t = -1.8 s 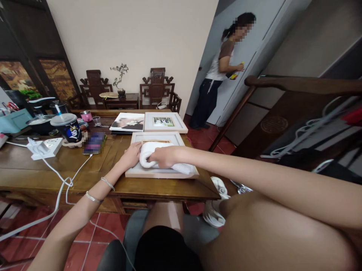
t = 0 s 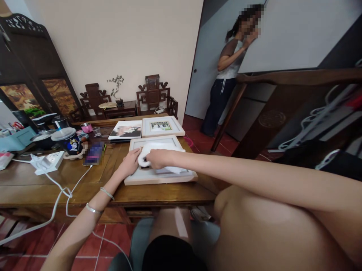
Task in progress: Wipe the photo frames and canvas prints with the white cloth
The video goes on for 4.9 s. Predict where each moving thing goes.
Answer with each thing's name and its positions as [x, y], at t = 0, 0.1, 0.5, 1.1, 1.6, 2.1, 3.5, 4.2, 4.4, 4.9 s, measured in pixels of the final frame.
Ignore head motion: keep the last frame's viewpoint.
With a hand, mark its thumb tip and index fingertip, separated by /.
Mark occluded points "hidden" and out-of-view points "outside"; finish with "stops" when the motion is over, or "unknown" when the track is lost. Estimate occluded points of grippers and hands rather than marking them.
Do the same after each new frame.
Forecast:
white cloth: [159, 154] [161, 149] [153, 146] [152, 158] [150, 168] [155, 161] hidden [141, 138] [147, 137] [178, 134]
left hand: [140, 157]/[144, 151] [139, 157]/[143, 151] [135, 148]/[137, 143] [136, 148]/[138, 145] unknown
right hand: [153, 166]/[150, 165] [157, 161]/[152, 160] [149, 159]/[142, 158] [147, 168]/[143, 170] [145, 183]/[144, 185] [151, 173]/[149, 174] unknown

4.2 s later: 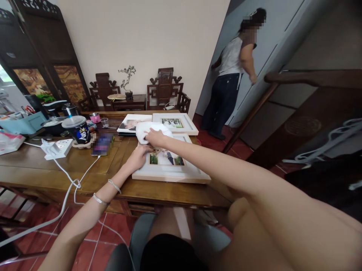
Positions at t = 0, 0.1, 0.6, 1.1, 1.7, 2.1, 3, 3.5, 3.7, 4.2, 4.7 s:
white cloth: [152, 132] [158, 132] [192, 132] [197, 150] [203, 158] [190, 139] [182, 152] [182, 152] [174, 164] [170, 139] [169, 158]
right hand: [151, 144]/[146, 141] [157, 144]/[151, 142] [193, 141]/[188, 143] [199, 157]/[193, 160] [205, 167]/[198, 171] [192, 148]/[186, 148] [183, 163]/[175, 162] [185, 166]/[176, 167] [179, 178]/[167, 177] [175, 153]/[161, 151] [171, 171]/[159, 168]

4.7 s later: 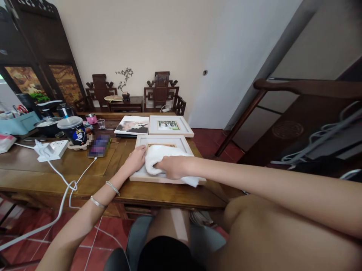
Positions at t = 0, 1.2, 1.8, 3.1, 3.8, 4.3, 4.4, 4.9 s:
white cloth: [167, 160] [164, 143] [185, 162] [184, 137] [175, 135] [193, 162] [192, 162] [181, 134]
left hand: [145, 153]/[150, 152] [144, 149]/[148, 145] [147, 151]/[149, 150] [146, 153]/[149, 150] [146, 153]/[149, 152] [144, 152]/[148, 151] [146, 153]/[148, 151] [147, 152]/[151, 149]
right hand: [170, 173]/[157, 170] [166, 156]/[153, 154] [198, 174]/[180, 175] [180, 144]/[173, 144] [183, 143]/[175, 144] [201, 168]/[187, 171] [198, 169]/[187, 172] [185, 144]/[180, 144]

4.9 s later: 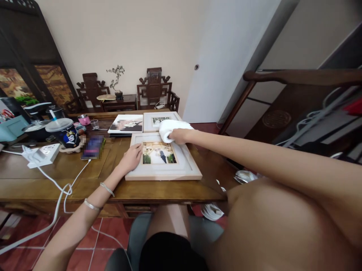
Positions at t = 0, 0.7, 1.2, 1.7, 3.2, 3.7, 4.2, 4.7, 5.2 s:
white cloth: [174, 130] [167, 162] [185, 157] [172, 133] [169, 158] [173, 136] [168, 154] [167, 134] [160, 161]
right hand: [179, 140]/[174, 141] [167, 175]/[163, 176] [188, 165]/[180, 167] [174, 145]/[171, 145] [174, 173]/[163, 172] [173, 151]/[165, 151] [166, 166]/[160, 165] [168, 147]/[158, 146] [164, 173]/[155, 173]

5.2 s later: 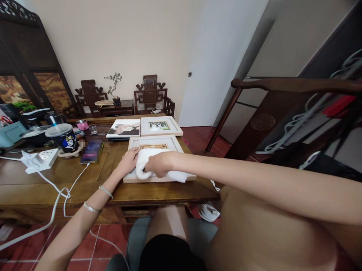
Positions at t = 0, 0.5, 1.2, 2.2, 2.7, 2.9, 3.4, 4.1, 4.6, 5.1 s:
white cloth: [157, 163] [160, 131] [156, 157] [173, 159] [177, 147] [178, 144] [180, 135] [173, 165] [175, 164] [159, 147]
right hand: [160, 174]/[152, 175] [162, 145]/[152, 143] [156, 169]/[150, 168] [170, 169]/[164, 172] unknown

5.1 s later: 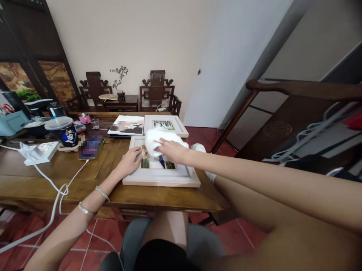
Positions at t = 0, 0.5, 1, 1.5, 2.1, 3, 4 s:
white cloth: [162, 149] [152, 136] [180, 140] [181, 128] [185, 160] [188, 164] [177, 169]
left hand: [143, 156]/[144, 151] [141, 155]/[145, 150] [133, 155]/[141, 149] stops

